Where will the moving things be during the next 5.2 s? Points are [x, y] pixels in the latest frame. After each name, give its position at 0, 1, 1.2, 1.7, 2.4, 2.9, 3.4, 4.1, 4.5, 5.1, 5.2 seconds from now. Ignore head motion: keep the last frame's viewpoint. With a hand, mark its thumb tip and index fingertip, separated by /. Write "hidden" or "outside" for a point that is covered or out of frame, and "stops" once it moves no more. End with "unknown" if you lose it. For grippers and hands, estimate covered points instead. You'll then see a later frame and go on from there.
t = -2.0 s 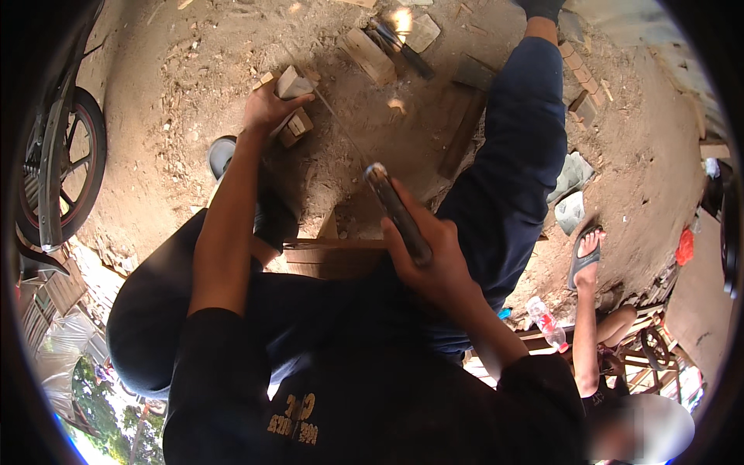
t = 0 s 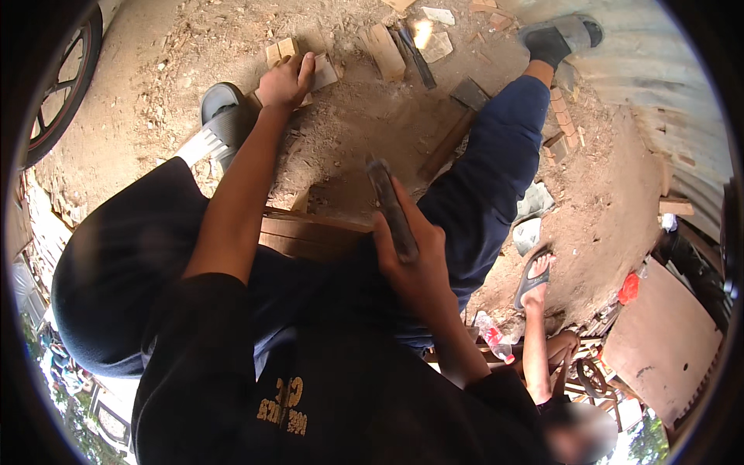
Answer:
hand saw with dark handle: [372, 157] [377, 163] [375, 146] [375, 157] [364, 136] [352, 89] [366, 135] [369, 120] [364, 110] [362, 113] [361, 89]
left hand: [316, 59]/[304, 62] [312, 51]/[304, 49] [312, 52]/[303, 54] [314, 52]/[306, 55] [313, 53]/[296, 44] [317, 54]/[304, 48] [313, 54]/[301, 52] [308, 52]/[298, 50] stops
right hand: [381, 227]/[395, 184] [392, 233]/[409, 183] [388, 224]/[403, 177] [388, 222]/[400, 181] [376, 200]/[389, 159] [362, 166]/[376, 127] [368, 188]/[383, 147] [372, 179]/[389, 136] [367, 168]/[382, 129] [370, 165]/[384, 124] [369, 152]/[380, 113]

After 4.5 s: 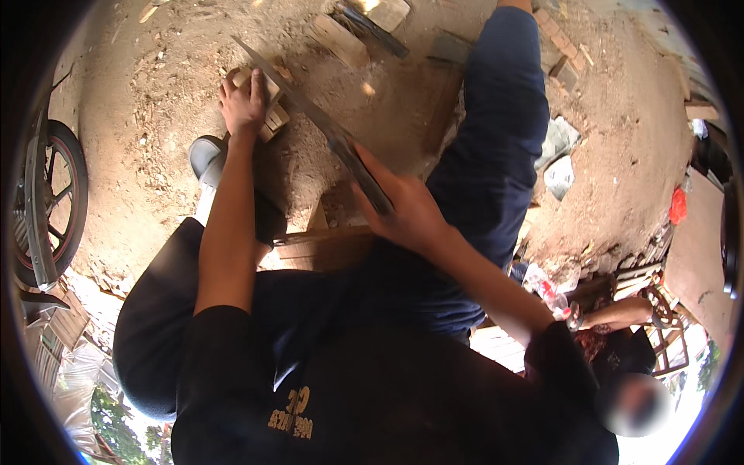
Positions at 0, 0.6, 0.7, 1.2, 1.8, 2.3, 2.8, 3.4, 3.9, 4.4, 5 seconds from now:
hand saw with dark handle: [325, 124] [326, 128] [315, 104] [302, 95] [280, 82] [300, 98] [311, 99] [302, 100] [300, 94] [304, 95] [300, 72]
long wooden plank: [269, 91] [266, 96] [271, 92] [271, 93] [266, 98] [266, 96] [266, 86] [270, 87] [268, 89] [261, 88] [255, 83]
left hand: [264, 75]/[255, 72] [262, 77]/[253, 76] [263, 78]/[253, 76] [260, 77]/[252, 75] [259, 84]/[250, 79] [258, 82]/[250, 78] [259, 78]/[248, 71] [265, 79]/[251, 69] [262, 75]/[252, 73] [242, 79]/[238, 69] [281, 100]/[236, 70]
right hand: [352, 181]/[351, 136] [355, 175]/[352, 131] [350, 163]/[344, 120] [330, 150]/[324, 108] [324, 143]/[319, 102] [332, 158]/[330, 112] [346, 151]/[340, 109] [325, 148]/[321, 111] [335, 151]/[335, 108] [336, 155]/[340, 121] [347, 138]/[352, 102]

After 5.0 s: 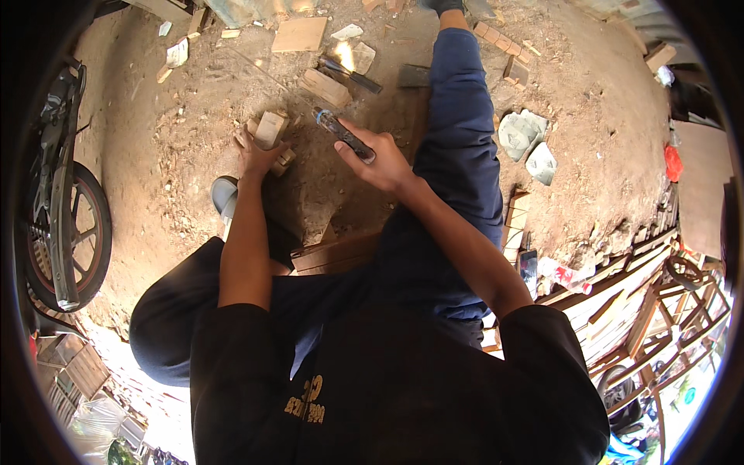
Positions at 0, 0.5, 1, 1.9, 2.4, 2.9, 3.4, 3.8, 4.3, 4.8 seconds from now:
hand saw with dark handle: [305, 105] [323, 109] [345, 97] [378, 82] [385, 78] [374, 83] [378, 80] [376, 99] [371, 97] [405, 64]
long wooden plank: [269, 131] [301, 124] [316, 119] [324, 114] [325, 110] [338, 105] [341, 107] [339, 102] [335, 102] [326, 119]
left hand: [292, 144]/[251, 122] [307, 143]/[283, 109] [321, 136]/[301, 101] [329, 134]/[299, 103] [330, 131]/[300, 103] [343, 125]/[313, 96] [341, 125]/[327, 93] [337, 119]/[323, 89] [336, 121]/[321, 90] [340, 89]/[313, 67]
right hand: [345, 149]/[345, 125] [342, 146]/[346, 123] [362, 134]/[369, 113] [393, 117]/[400, 104] [398, 114]/[404, 104] [388, 114]/[397, 104] [391, 114]/[400, 102] [387, 132]/[393, 115] [395, 128]/[398, 112] [431, 111]/[432, 98]

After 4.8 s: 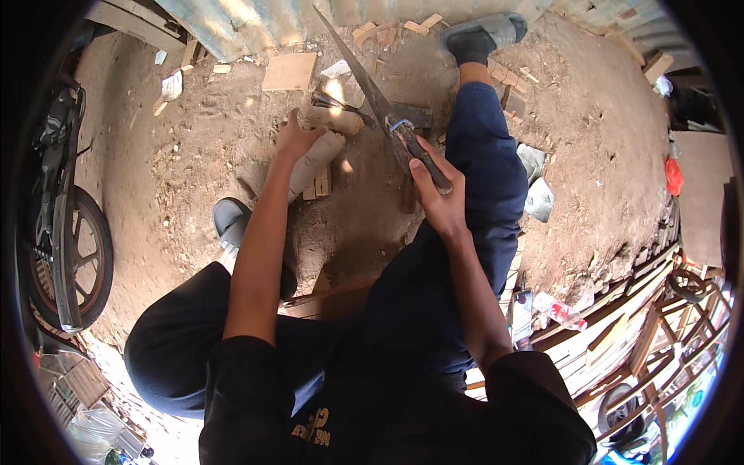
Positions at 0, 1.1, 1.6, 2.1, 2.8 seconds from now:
hand saw with dark handle: [385, 113] [420, 112] [429, 113] [426, 116] [424, 124]
dark metal chisel: [345, 108] [342, 110] [362, 80] [371, 60] [392, 70]
short tapered wood block: [330, 120] [331, 128] [351, 92] [371, 48] [371, 51]
left hand: [325, 131]/[298, 106] [308, 132]/[305, 109] [325, 100]/[324, 81] [345, 59]/[321, 39] [367, 95]/[354, 94]
right hand: [413, 166]/[415, 147] [440, 164]/[443, 149] [448, 166]/[448, 151] stops

